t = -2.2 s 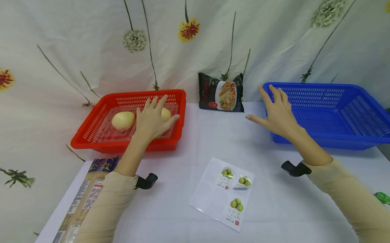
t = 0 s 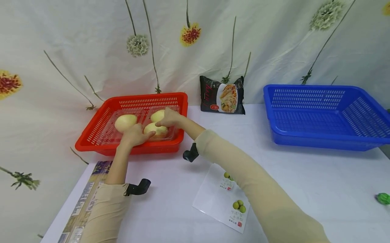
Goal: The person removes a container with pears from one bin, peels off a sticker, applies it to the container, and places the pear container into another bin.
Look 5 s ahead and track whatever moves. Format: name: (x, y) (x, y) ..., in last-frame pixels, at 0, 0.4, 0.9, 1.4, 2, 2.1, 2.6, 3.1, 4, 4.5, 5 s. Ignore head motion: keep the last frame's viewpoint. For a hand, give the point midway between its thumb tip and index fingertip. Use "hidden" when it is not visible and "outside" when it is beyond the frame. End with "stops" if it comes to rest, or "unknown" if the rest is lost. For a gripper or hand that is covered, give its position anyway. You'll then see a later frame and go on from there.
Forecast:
clear plastic container with two pears: (158, 124) (156, 124) (159, 120) (160, 113) (170, 107) (172, 107) (193, 104) (213, 107) (222, 122) (223, 131) (225, 133)
left hand: (143, 134) (141, 131) (138, 126) (136, 120) (142, 108) (143, 107) (166, 107) (189, 108) (193, 118) (197, 123) (195, 124)
right hand: (154, 117) (155, 119) (157, 114) (162, 110) (182, 108) (186, 108) (203, 105) (224, 110) (244, 115) (238, 132) (238, 137)

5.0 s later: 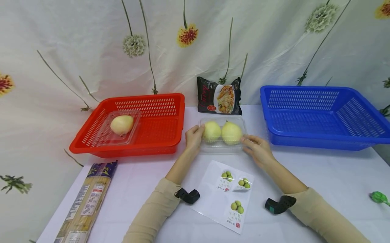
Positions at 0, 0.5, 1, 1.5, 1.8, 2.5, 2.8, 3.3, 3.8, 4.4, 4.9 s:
white sticker with pear picture: (244, 185) (244, 185) (244, 185) (242, 185) (241, 188) (237, 191) (240, 175) (233, 134) (223, 128) stops
left hand: (193, 125) (199, 129) (213, 165) (207, 178) (207, 178) unknown
right hand: (235, 138) (239, 140) (237, 167) (232, 180) (237, 181) (233, 187) (235, 171) (226, 127) (214, 121) stops

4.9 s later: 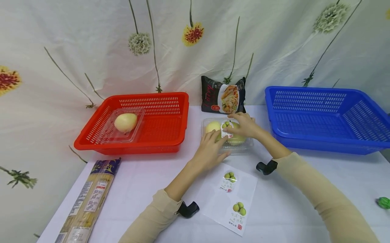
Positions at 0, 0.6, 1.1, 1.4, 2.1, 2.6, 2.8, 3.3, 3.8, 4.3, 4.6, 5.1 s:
clear plastic container with two pears: (227, 134) (227, 134) (227, 134) (227, 134) (227, 134) (227, 134) (227, 134) (228, 135) (227, 135) (232, 130) (236, 117) (261, 103)
white sticker with pear picture: (227, 130) (227, 131) (227, 130) (227, 130) (227, 130) (228, 130) (227, 129) (229, 130) (230, 129) (233, 121) (238, 107) (264, 90)
left hand: (221, 145) (221, 146) (221, 146) (219, 145) (213, 139) (212, 117) (213, 117) (212, 119) (205, 125) (208, 130) (212, 119) (237, 104)
right hand: (218, 122) (218, 120) (223, 118) (226, 123) (235, 132) (232, 156) (228, 155) (226, 147) (234, 141) (240, 127) (247, 111) (273, 92)

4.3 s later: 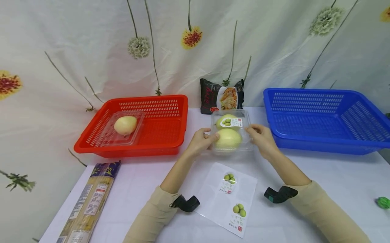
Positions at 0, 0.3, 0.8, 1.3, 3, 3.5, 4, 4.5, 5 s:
clear plastic container with two pears: (231, 132) (234, 119) (259, 105) (287, 100) (298, 121) (295, 122) stops
white sticker with pear picture: (232, 122) (236, 108) (262, 92) (291, 86) (297, 110) (296, 116) stops
left hand: (207, 132) (211, 121) (235, 105) (266, 101) (280, 109) (281, 109) (253, 115) (219, 123) (186, 127)
right hand: (239, 128) (245, 113) (271, 94) (298, 89) (305, 113) unknown

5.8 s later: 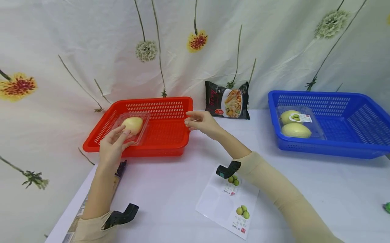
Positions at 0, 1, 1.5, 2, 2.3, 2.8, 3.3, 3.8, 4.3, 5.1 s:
clear plastic container with one pear: (130, 128) (130, 128) (136, 128) (142, 125) (144, 122) (147, 116) (159, 113) (178, 112) (205, 113) (228, 124)
left hand: (121, 127) (107, 124) (120, 133) unknown
right hand: (178, 118) (147, 123) (143, 129) (148, 127) (151, 121) (156, 115) (169, 111) (190, 114) (216, 117) (239, 130)

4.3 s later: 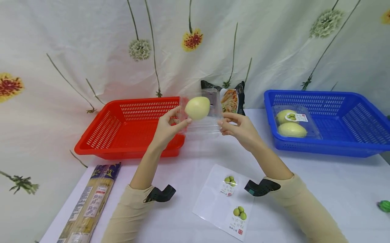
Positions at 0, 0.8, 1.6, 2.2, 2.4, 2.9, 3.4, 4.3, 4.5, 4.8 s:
clear plastic container with one pear: (200, 114) (224, 125) (224, 137) (223, 139) (223, 139) (223, 139) (221, 133) (226, 136) stops
left hand: (178, 113) (202, 128) (201, 137) (199, 147) (199, 154) (208, 152) (198, 139) (196, 134) (196, 135) (198, 143)
right hand: (212, 118) (235, 130) (234, 143) (234, 126) (232, 119) (226, 117) (235, 121) (241, 137) (241, 137) (244, 145)

